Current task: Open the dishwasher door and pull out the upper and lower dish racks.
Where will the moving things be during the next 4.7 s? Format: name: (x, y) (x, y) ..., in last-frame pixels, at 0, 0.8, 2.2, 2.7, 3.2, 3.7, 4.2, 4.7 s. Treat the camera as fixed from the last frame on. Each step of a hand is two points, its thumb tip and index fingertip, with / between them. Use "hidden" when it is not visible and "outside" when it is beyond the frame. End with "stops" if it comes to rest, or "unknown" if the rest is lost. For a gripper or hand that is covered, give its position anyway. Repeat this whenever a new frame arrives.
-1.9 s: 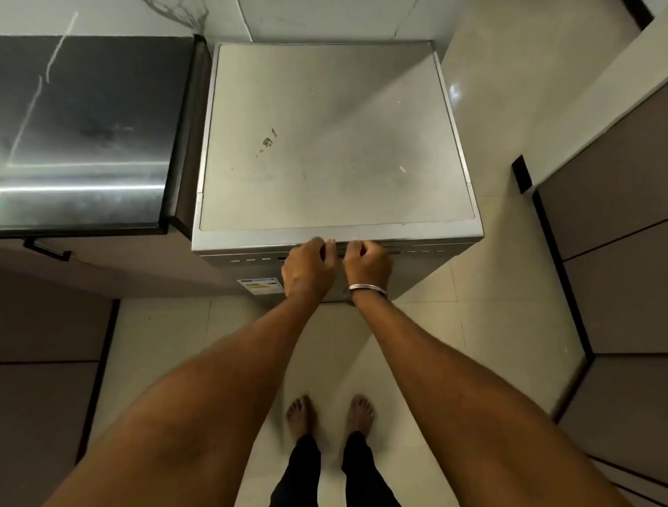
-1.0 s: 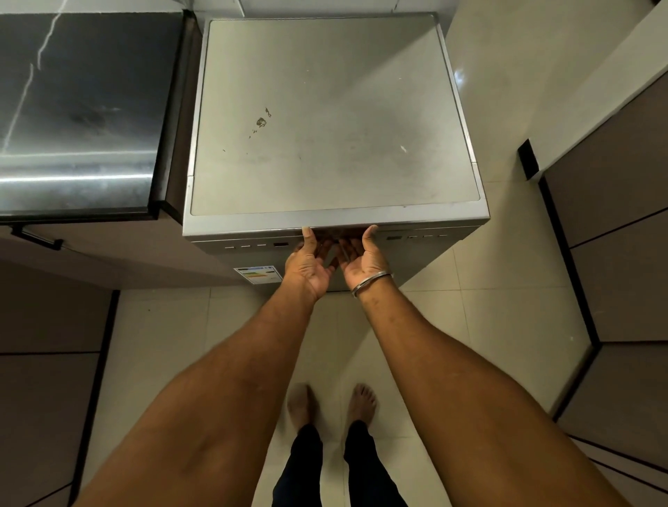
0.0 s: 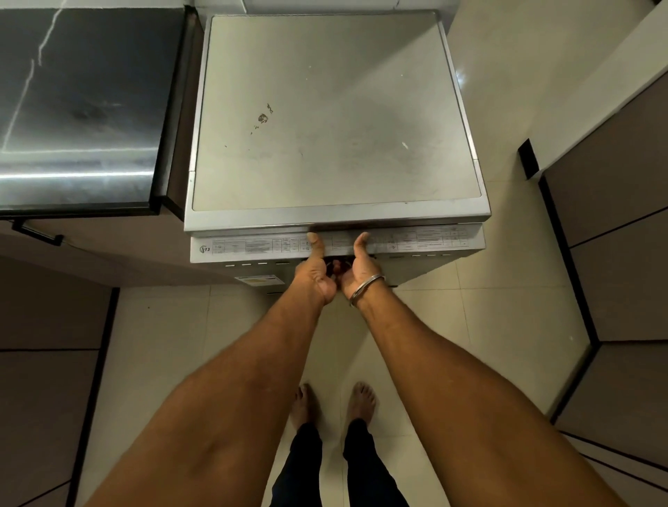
silver dishwasher door: (337, 261) (337, 273) (341, 348) (341, 365) (341, 372) (340, 370) (339, 363) (338, 358)
left hand: (323, 227)/(332, 253) (330, 269)/(294, 244) (327, 389)/(321, 368) (328, 420)/(324, 411) (333, 438)/(326, 436) (331, 448)/(327, 448) (332, 447)/(329, 442) (328, 449)/(329, 441)
right hand: (358, 227)/(344, 247) (349, 266)/(368, 240) (357, 388)/(363, 371) (365, 418)/(363, 414) (358, 441)/(361, 440) (356, 450)/(358, 447) (353, 450)/(355, 443) (353, 447)/(355, 441)

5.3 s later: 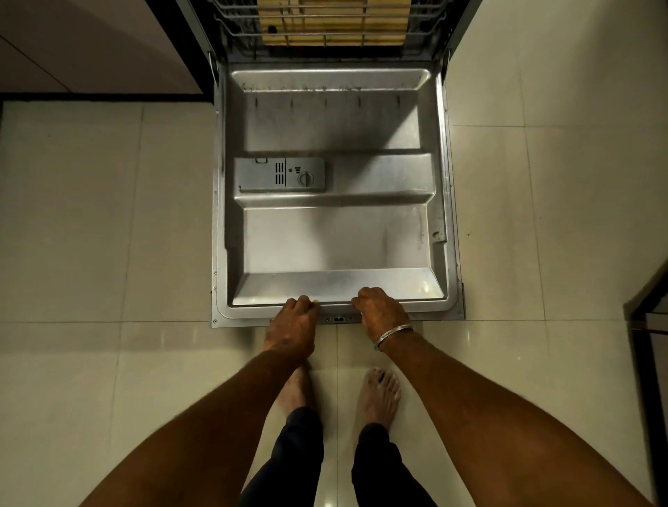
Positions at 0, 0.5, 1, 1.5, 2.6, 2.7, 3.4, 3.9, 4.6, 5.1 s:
silver dishwasher door: (335, 195) (339, 273) stops
wire dish rack with plates and cutting board: (332, 25) (332, 25) (332, 25) (332, 25) (333, 24) (334, 28) (335, 90) (335, 134) (337, 158) (337, 160)
left hand: (312, 332)/(317, 304) (310, 316)/(313, 282) (316, 181)/(315, 140) (328, 43)/outside (313, 31)/(323, 19) (310, 41)/(329, 28) (313, 155)/(331, 147) (318, 213)/(333, 203) (317, 245)/(332, 238) (329, 224)/(333, 216)
right hand: (370, 314)/(358, 308) (371, 316)/(357, 285) (358, 190)/(346, 136) (366, 59)/outside (365, 31)/(352, 21) (366, 43)/(353, 39) (370, 161)/(352, 154) (373, 207)/(352, 203) (377, 253)/(357, 245) (366, 221)/(360, 223)

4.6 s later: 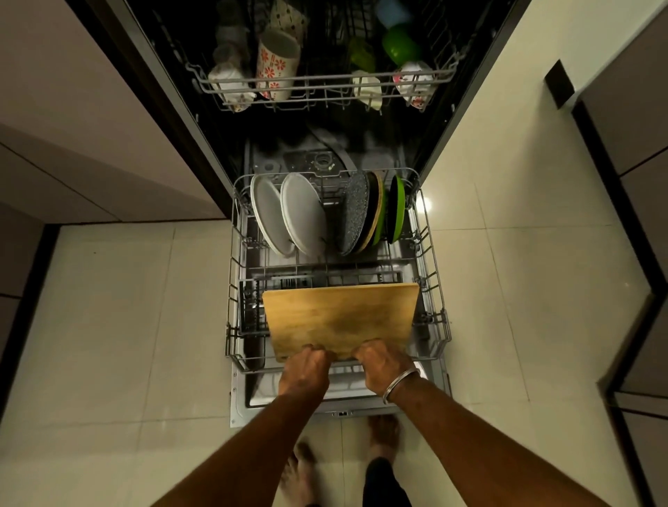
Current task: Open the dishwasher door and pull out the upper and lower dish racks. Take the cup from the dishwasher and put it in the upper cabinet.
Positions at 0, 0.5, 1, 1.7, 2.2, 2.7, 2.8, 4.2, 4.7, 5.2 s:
wire dish rack with plates and cutting board: (335, 270) (336, 272) (339, 292) stops
wire dish rack with cups and bowls: (324, 57) (324, 57) (324, 57) (324, 57) (325, 99) (337, 137) (338, 141) (360, 202) (364, 212) (364, 200)
left hand: (324, 360)/(335, 352) (333, 346)/(336, 337) (322, 168)/(324, 130) (305, 88)/(309, 82) (306, 144)/(311, 133) (320, 204)/(325, 187) (321, 212)/(325, 192) (326, 328)/(338, 303) (328, 335)/(340, 311) (345, 323)/(340, 316)
right hand: (371, 368)/(355, 359) (361, 346)/(357, 344) (353, 170)/(349, 131) (343, 110)/(347, 94) (358, 140)/(349, 135) (374, 205)/(373, 208) (379, 216)/(373, 214) (397, 333)/(380, 316) (403, 336)/(384, 323) (378, 322)/(382, 323)

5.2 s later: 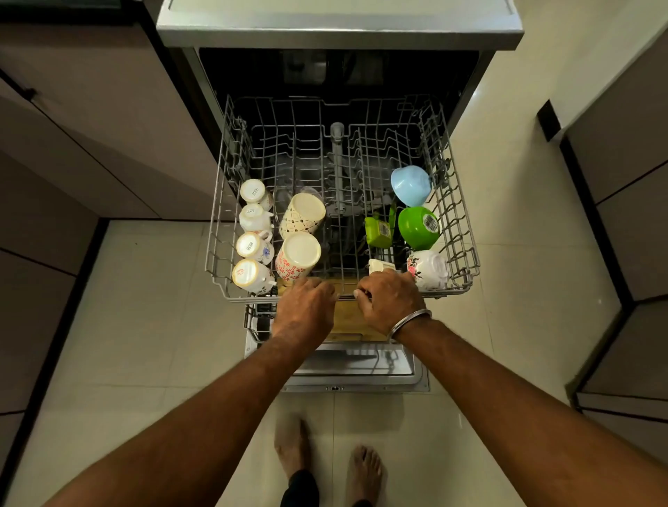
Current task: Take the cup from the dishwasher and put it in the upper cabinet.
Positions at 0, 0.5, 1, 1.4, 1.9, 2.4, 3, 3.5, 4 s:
wire dish rack with cups and bowls: (340, 202) (305, 152) stops
white mug with red flowers: (297, 257) (297, 257) (303, 252) (303, 252) (297, 229) (229, 124) hidden hidden hidden
cream mug with black diamond pattern: (303, 214) (303, 214) (299, 214) (296, 217) (301, 192) (293, 85) outside hidden hidden
left hand: (336, 291)/(333, 288) (312, 259)/(301, 223) (314, 272)/(303, 223) (311, 272)/(302, 227) (309, 252)/(298, 200) (267, 151)/(220, 81) unknown
right hand: (358, 291)/(362, 294) (328, 248)/(330, 226) (321, 231)/(294, 187) (311, 228)/(289, 194) (315, 208)/(300, 168) (286, 124)/(322, 59) outside unknown

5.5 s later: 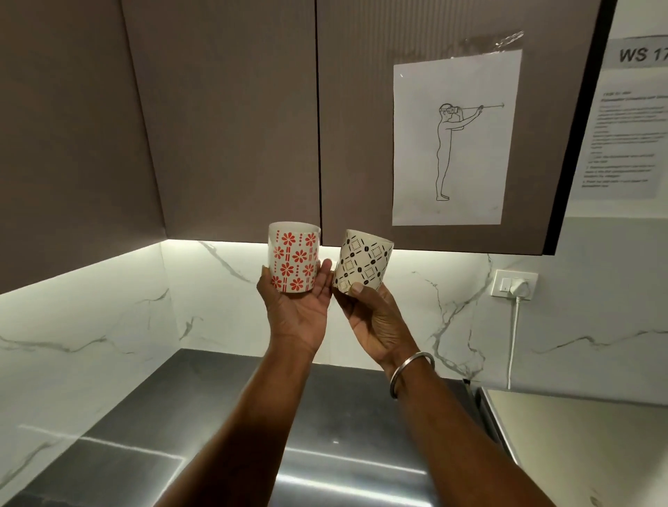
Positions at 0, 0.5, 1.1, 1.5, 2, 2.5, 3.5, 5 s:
white mug with red flowers: (293, 257) (294, 251) (299, 245) (300, 245) (304, 241) (304, 244) (314, 314) outside
cream mug with black diamond pattern: (362, 262) (346, 248) (345, 240) (341, 232) (345, 239) (342, 243) (406, 322) outside
brown cabinet door with taped drawing: (454, 125) (454, 125) (454, 125) (444, 131) (449, 137) (448, 140) (480, 111) outside
left hand: (275, 267)/(300, 262) (276, 257)/(297, 252) (281, 251)/(301, 244) (281, 250)/(301, 245) (285, 247)/(304, 243) (286, 249)/(306, 245) (282, 328)/(323, 303) outside
right hand: (349, 288)/(353, 261) (329, 269)/(339, 248) (332, 260)/(339, 241) (329, 253)/(335, 233) (331, 260)/(340, 241) (330, 264)/(339, 244) (389, 367)/(380, 313) outside

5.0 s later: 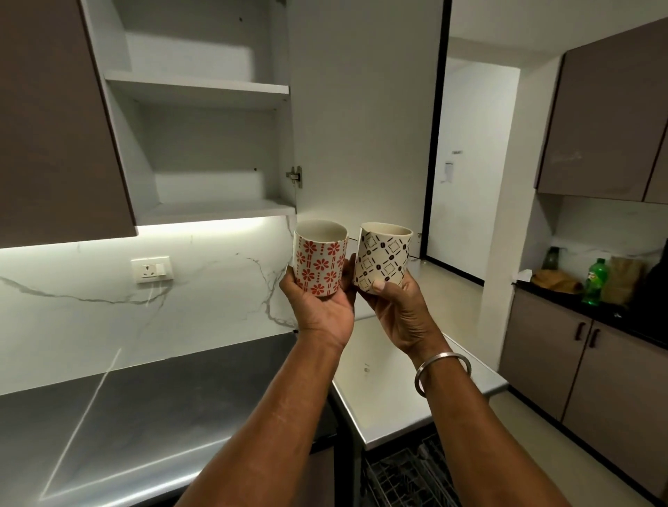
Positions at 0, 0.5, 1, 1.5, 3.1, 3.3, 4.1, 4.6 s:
white mug with red flowers: (320, 258) (249, 238) (173, 179) (135, 71) hidden (142, 55) (144, 52) (148, 54)
cream mug with black diamond pattern: (382, 257) (300, 233) (220, 174) (203, 81) hidden (179, 56) (176, 57) (170, 58)
left hand: (298, 263)/(318, 258) (227, 247)/(254, 240) (149, 188)/(178, 185) (105, 70)/(142, 80) unknown
right hand: (370, 281)/(374, 254) (286, 255)/(295, 234) (213, 194)/(221, 181) (198, 94)/(217, 91) unknown

